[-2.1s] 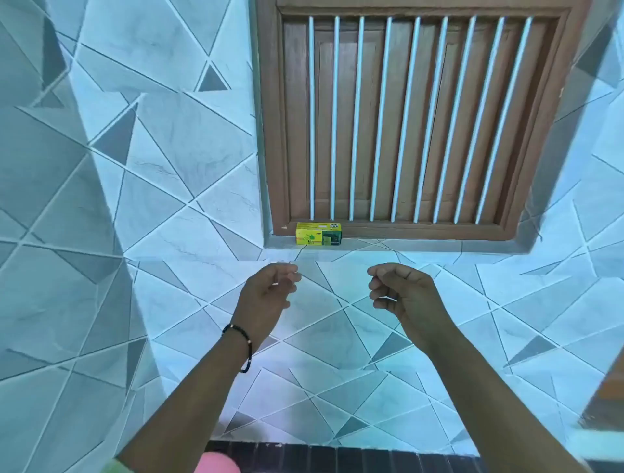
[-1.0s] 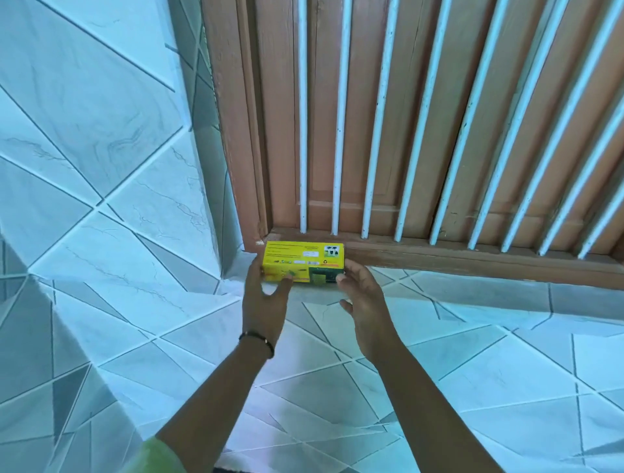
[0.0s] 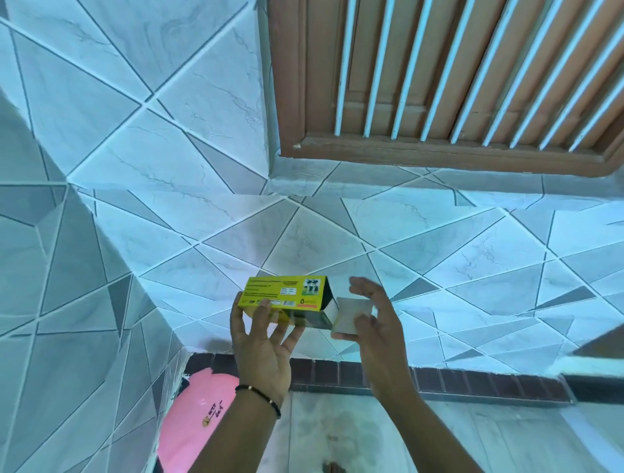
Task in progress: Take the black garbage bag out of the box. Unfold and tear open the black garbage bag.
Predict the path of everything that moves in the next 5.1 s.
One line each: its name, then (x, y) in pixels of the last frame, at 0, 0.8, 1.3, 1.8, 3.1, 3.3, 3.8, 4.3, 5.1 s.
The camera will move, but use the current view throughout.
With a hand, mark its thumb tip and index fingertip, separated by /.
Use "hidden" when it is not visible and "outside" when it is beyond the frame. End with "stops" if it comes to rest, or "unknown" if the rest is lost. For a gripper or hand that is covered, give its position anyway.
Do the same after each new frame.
yellow garbage bag box: (290, 299) (267, 312) (319, 261) (328, 152) (340, 159) stops
roll of black garbage bags: hidden hidden (365, 301) (412, 224) (370, 279) (363, 318) (359, 373) (402, 376) (446, 361)
left hand: (269, 299)/(253, 286) (251, 312)/(221, 292) (318, 263)/(282, 228) (325, 143)/(296, 133) (368, 270)/(363, 283) (358, 313)/(344, 329) (354, 361)/(354, 374) (337, 338)/(342, 344) (296, 312)/(303, 321)
right hand: (359, 321)/(348, 281) (327, 331)/(314, 309) (344, 298)/(341, 285) (425, 239)/(426, 231) (366, 289)/(368, 280) (351, 325)/(351, 312) (373, 362)/(361, 359) (411, 353)/(383, 342) (441, 328)/(418, 323)

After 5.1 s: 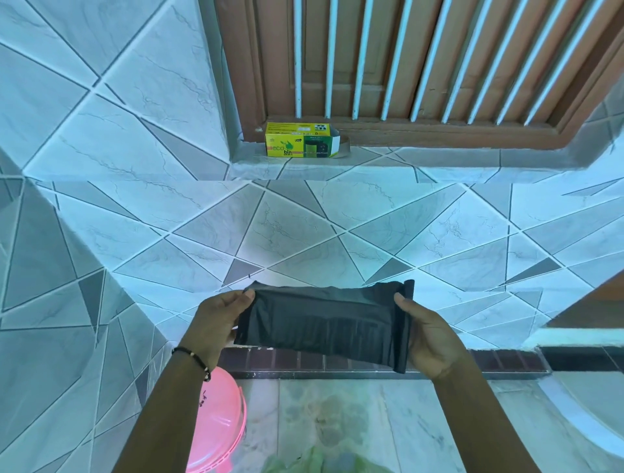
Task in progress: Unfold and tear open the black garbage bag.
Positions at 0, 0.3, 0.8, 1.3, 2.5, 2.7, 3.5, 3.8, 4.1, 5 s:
roll of black garbage bags: (398, 327) (368, 320) (374, 312) (384, 318) (399, 308) (397, 307) (389, 309) (382, 324) (385, 309) (388, 322)
left hand: (254, 290)/(262, 298) (344, 347)/(319, 281) (353, 322)/(343, 270) (310, 305)/(331, 293) (320, 280)/(316, 293) (298, 282)/(290, 288) (340, 282)/(335, 290) (343, 293)/(333, 304) (331, 283)/(324, 290) (347, 291)/(338, 297)
right hand: (393, 297)/(374, 294) (355, 292)/(341, 293) (360, 287)/(351, 288) (372, 296)/(364, 296) (391, 296)/(380, 280) (387, 302)/(380, 282) (390, 287)/(375, 286) (359, 308)/(350, 298) (376, 295)/(364, 279) (361, 295)/(351, 292)

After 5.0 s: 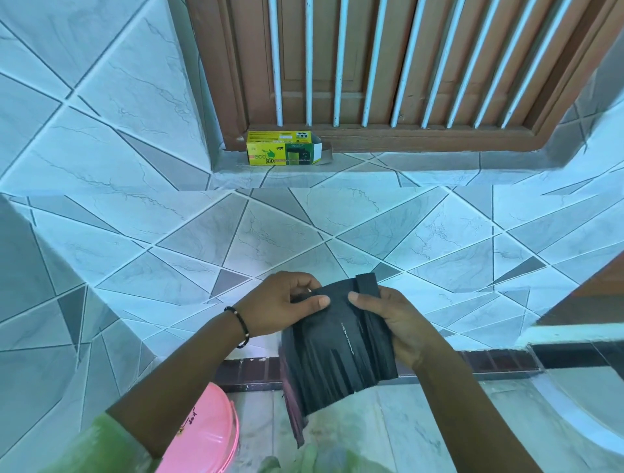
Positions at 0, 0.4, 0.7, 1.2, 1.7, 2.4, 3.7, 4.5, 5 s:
roll of black garbage bags: (372, 328) (371, 329) (369, 326) (365, 323) (361, 321) (361, 318) (350, 317) (349, 310) (347, 311)
left hand: (330, 298)/(322, 304) (341, 298)/(333, 320) (337, 289)/(326, 306) (334, 282)/(327, 304) (341, 287)/(334, 310) (334, 291)/(330, 302) (321, 277)/(327, 278) (319, 278)/(323, 279) (315, 273)/(325, 275)
right hand: (344, 302)/(335, 299) (338, 283)/(343, 294) (348, 277)/(353, 287) (345, 270)/(348, 282) (331, 281)/(336, 286) (326, 286)/(318, 288) (322, 276)/(324, 279) (328, 269)/(328, 273) (328, 271)/(327, 275)

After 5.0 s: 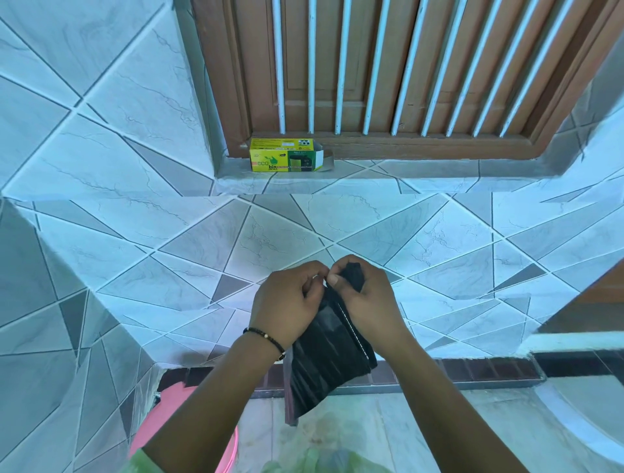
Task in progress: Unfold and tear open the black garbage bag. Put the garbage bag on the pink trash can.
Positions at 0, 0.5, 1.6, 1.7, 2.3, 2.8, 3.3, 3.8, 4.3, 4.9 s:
roll of black garbage bags: (349, 316) (345, 315) (365, 309) (366, 308) (373, 309) (393, 286) (358, 274) (309, 285) (292, 284) (336, 204)
single black garbage bag: hidden hidden hidden hidden hidden (289, 336) (301, 352) (289, 357) (234, 355) (263, 266)
left hand: (317, 278)/(327, 280) (302, 275)/(322, 285) (321, 290)/(297, 302) (319, 281)/(297, 301) (306, 282)/(302, 291) (270, 267)/(268, 276) (336, 297)/(320, 310) (282, 277)/(292, 282) (268, 275)/(275, 287) (290, 182)/(290, 177)
right hand: (330, 276)/(329, 280) (320, 279)/(321, 281) (340, 267)/(339, 274) (341, 266)/(341, 273) (354, 264)/(349, 273) (399, 244)/(394, 250) (380, 251)/(363, 252) (335, 298)/(335, 285) (314, 288)/(314, 273) (358, 204)/(357, 198)

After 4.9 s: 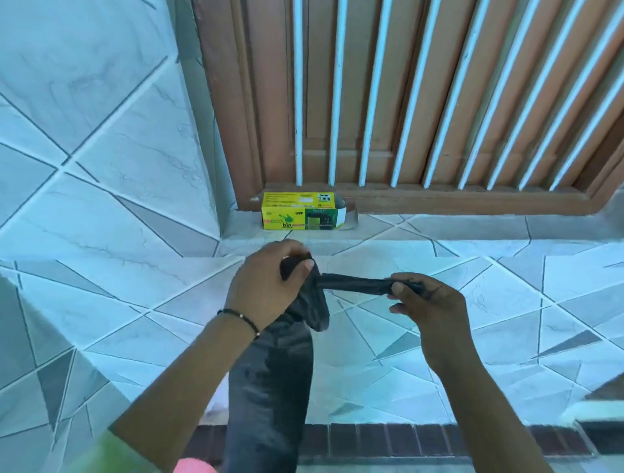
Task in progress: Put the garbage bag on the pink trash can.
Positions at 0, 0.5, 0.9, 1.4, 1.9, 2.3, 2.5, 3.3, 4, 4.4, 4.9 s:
yellow garbage bag box: (301, 211) (319, 209) (314, 243) (310, 269) (300, 305) (295, 310) (298, 304) (319, 310) (316, 322) (316, 300) (320, 245)
roll of black garbage bags: (366, 285) (388, 239) (390, 220) (359, 277) hidden hidden hidden hidden hidden hidden hidden
single black garbage bag: (273, 371) (276, 267) (307, 298) (294, 331) (263, 396) (255, 392) (268, 388) (280, 387) (286, 405) (287, 375) (286, 322)
left hand: (309, 258)/(309, 249) (311, 224)/(307, 191) (325, 265)/(311, 229) (316, 289)/(313, 243) (305, 332)/(316, 278) (271, 303)/(226, 266) (251, 296)/(262, 295) (269, 305)/(291, 306) (262, 318)/(287, 320) (270, 297)/(288, 295) (286, 236)/(292, 249)
right hand: (394, 286)/(392, 279) (413, 240)/(413, 234) (417, 227)/(413, 222) (368, 280)/(359, 270) (342, 329)/(351, 326) (349, 341)/(363, 342) (348, 327)/(346, 328) (361, 317)/(366, 298) (366, 343)/(358, 297) (355, 313)/(353, 275) (342, 265)/(345, 227)

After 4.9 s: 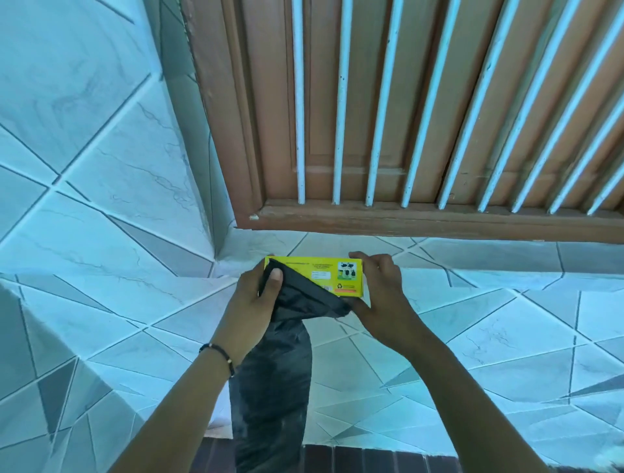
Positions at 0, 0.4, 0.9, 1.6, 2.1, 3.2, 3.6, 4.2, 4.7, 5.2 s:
yellow garbage bag box: (317, 274) (323, 229) (318, 235) stops
single black garbage bag: (275, 361) (283, 321) (276, 320) (244, 460) outside outside outside outside outside outside
left hand: (279, 265)/(286, 277) (290, 230)/(284, 226) (257, 264)/(263, 274) outside outside outside outside outside outside outside
right hand: (342, 296)/(347, 253) (342, 241)/(356, 227) (337, 285)/(350, 276) (283, 456)/(274, 435) outside outside unknown

